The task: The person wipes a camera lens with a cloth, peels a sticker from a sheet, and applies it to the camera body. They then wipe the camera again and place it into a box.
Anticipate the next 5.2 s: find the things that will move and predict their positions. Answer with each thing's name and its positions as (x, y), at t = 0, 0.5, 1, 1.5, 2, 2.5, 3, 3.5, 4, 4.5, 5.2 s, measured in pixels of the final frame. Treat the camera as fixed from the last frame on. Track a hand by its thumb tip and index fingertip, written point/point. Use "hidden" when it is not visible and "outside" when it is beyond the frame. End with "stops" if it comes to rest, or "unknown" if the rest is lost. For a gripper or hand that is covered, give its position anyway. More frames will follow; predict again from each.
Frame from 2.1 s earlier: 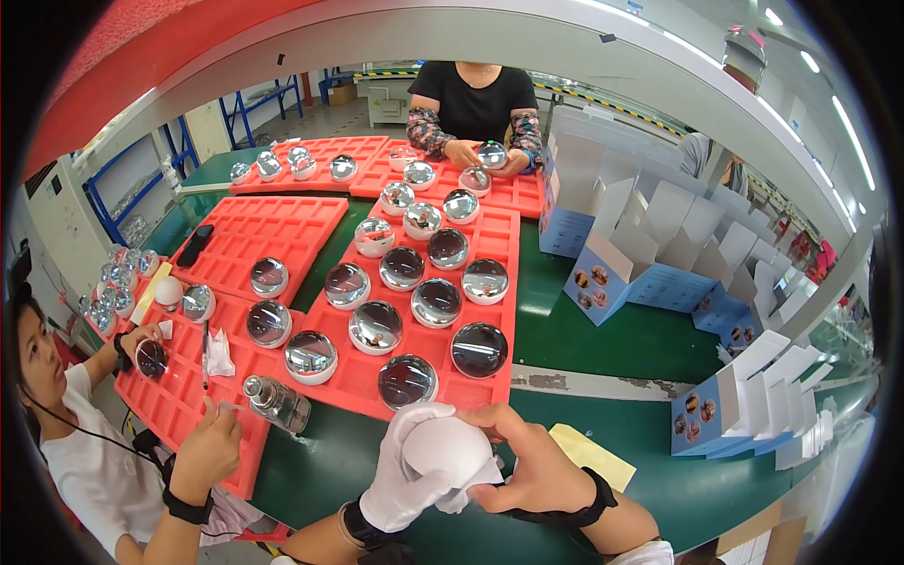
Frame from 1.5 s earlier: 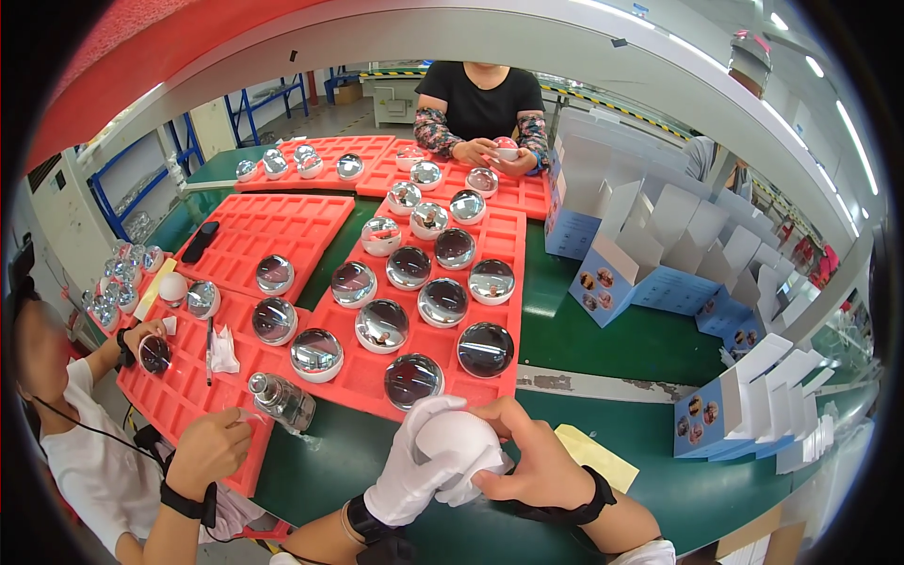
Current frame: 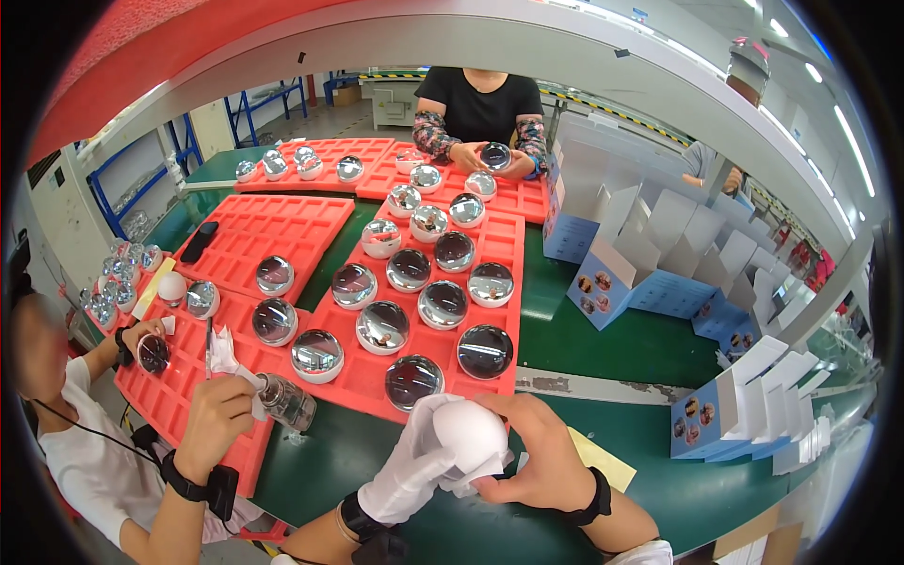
white spherical camera with mirrored dome: (466, 438) (467, 448) (455, 439) (456, 441) (463, 438) (456, 440) (472, 449) (474, 455) (467, 448) stops
small white wiping cloth: (483, 472) (486, 485) (494, 450) (485, 466) (497, 452) (500, 463) (510, 469) (507, 475) (497, 468) (492, 479) (484, 481)
left hand: (453, 447)/(457, 403) (450, 445)/(464, 421) (490, 483)/(441, 397) (462, 474)/(436, 401) (496, 485)/(453, 394) (492, 493)/(451, 400) (497, 484)/(466, 409) (490, 483)/(466, 410) (472, 471)/(471, 421) (480, 478)/(469, 411) (477, 476)/(466, 410)
right hand: (477, 479)/(483, 405) (477, 468)/(482, 407) (480, 467)/(480, 407) (478, 465)/(479, 409) (484, 463)/(476, 400) (485, 479)/(472, 393) (493, 485)/(483, 403) (491, 487)/(481, 403) (483, 481)/(466, 404) (488, 484)/(469, 406) (498, 483)/(470, 406)

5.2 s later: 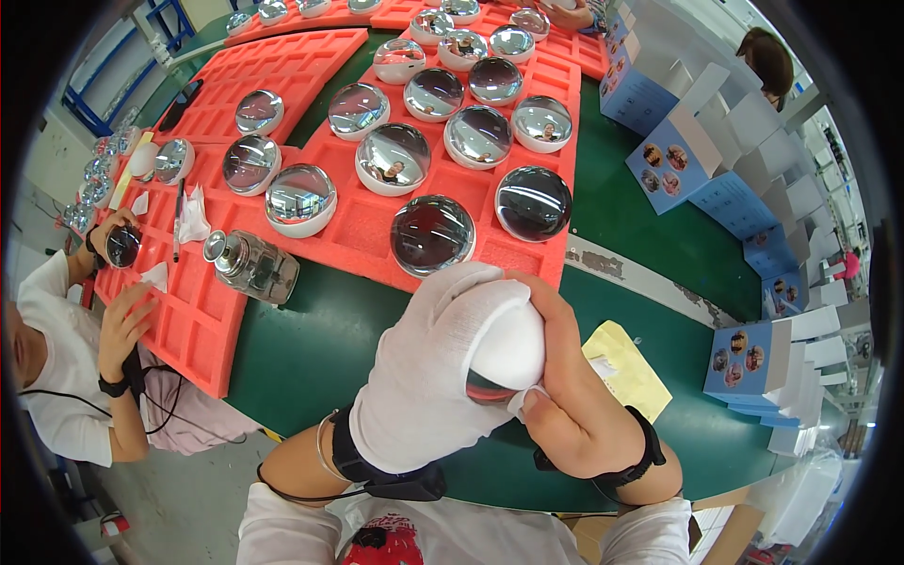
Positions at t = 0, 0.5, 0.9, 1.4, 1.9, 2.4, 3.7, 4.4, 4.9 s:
white spherical camera with mirrored dome: (501, 352) (502, 351) (502, 345) (477, 345) (474, 331) (461, 327) (486, 347) (494, 348) (494, 332)
left hand: (511, 384)/(516, 287) (521, 374)/(518, 286) (523, 377)/(515, 285) (497, 371)/(479, 285) (503, 360)/(501, 283) (488, 346)/(468, 271) (496, 372)/(481, 284) (513, 377)/(505, 289) (518, 380)/(501, 281)
right hand: (542, 404)/(518, 279) (549, 392)/(513, 281) (546, 386)/(524, 280) (493, 386)/(494, 276) (479, 355)/(468, 257) (474, 358)/(461, 251) (508, 399)/(486, 264) (516, 385)/(500, 271) (521, 386)/(503, 268)

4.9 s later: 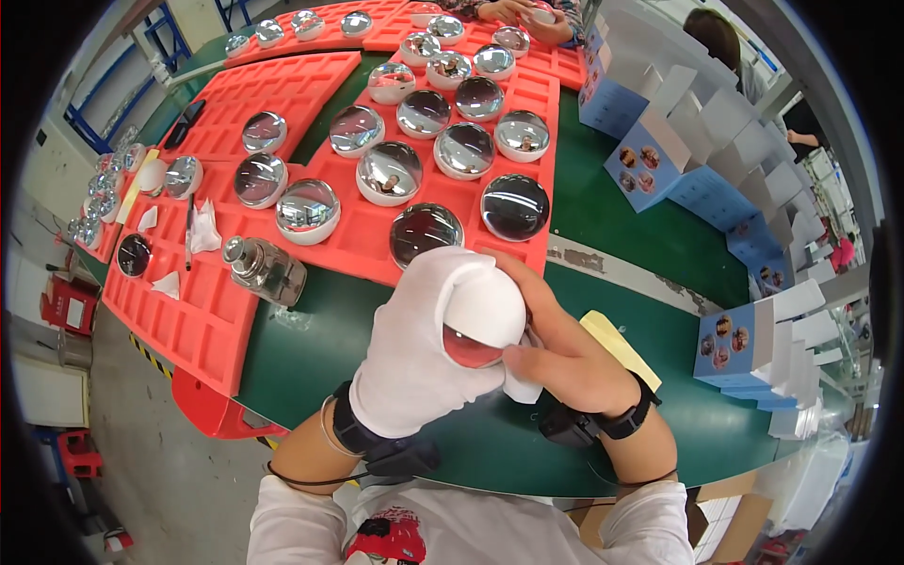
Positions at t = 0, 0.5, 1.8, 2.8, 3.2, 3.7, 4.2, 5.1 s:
white spherical camera with mirrored dome: (482, 318) (482, 321) (482, 325) (482, 336) (478, 331) (473, 329) hidden hidden
small white wiping cloth: (521, 381) (524, 376) (536, 358) (551, 357) (560, 360) (548, 349) (543, 353) hidden
left hand: (506, 361)/(485, 273) (508, 351)/(484, 269) (508, 357)/(482, 271) (513, 385)/(493, 291) (512, 383)/(482, 279) (507, 367)/(470, 269) unknown
right hand: (508, 364)/(488, 265) (520, 353)/(502, 269) (520, 341)/(519, 341) (536, 369)/(541, 360) (542, 361)/(548, 359) (519, 365)/(537, 349) (509, 363)/(546, 343) (463, 313)/(479, 314)

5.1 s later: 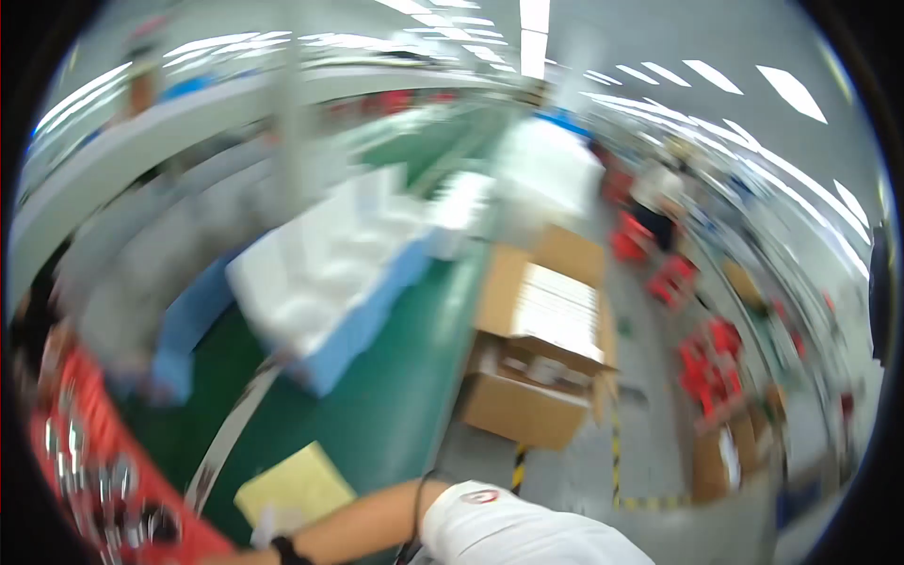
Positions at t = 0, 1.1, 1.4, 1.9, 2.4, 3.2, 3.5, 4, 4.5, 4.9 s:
left hand: (229, 558)/(201, 548) (230, 537)/(214, 541) (212, 556)/(202, 562) outside outside (260, 551)/(247, 546) (261, 558)/(246, 553) outside outside outside

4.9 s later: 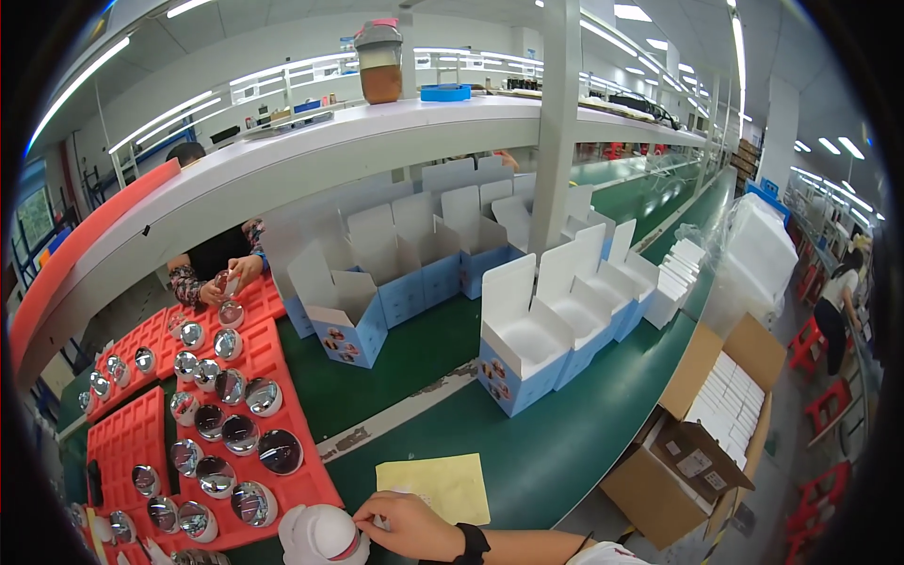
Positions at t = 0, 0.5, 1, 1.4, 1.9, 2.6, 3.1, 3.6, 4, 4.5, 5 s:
white spherical camera with mirrored dome: (333, 537) (330, 530) (334, 539) (307, 539) outside outside hidden hidden hidden hidden hidden
small white wiping cloth: (381, 524) (496, 459) (607, 365) (666, 297) (679, 254) hidden hidden (392, 484) (713, 278) (714, 249) (700, 261)
left hand: (361, 535)/(318, 512) (361, 539)/(320, 512) (366, 550)/(319, 511) (281, 529)/(299, 498) (234, 563)/(267, 539) unknown
right hand: (362, 526)/(362, 519) (357, 523)/(362, 516) (371, 527)/(368, 520) (674, 251)/(659, 231) (677, 197)/(662, 189) (129, 547)/(130, 537) outside (316, 502)/(289, 479) (710, 235)/(695, 220) (720, 209)/(717, 199) (702, 224)/(705, 209)

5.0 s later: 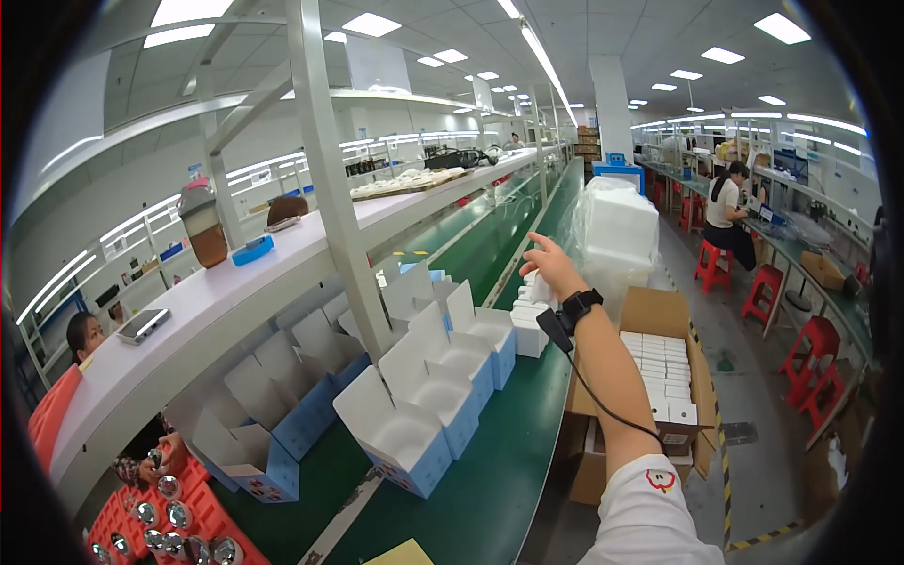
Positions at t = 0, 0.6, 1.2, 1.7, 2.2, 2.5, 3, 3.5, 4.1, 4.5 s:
small white wiping cloth: (541, 287) (519, 295) (534, 325) hidden hidden hidden outside outside (302, 553) (314, 549)
left hand: outside outside outside outside/(285, 561) outside/(215, 556) outside/(228, 540) outside unknown
right hand: (527, 256)/(529, 237) (503, 263)/(504, 246) (508, 297)/(499, 287) outside outside outside/(281, 556) outside unknown

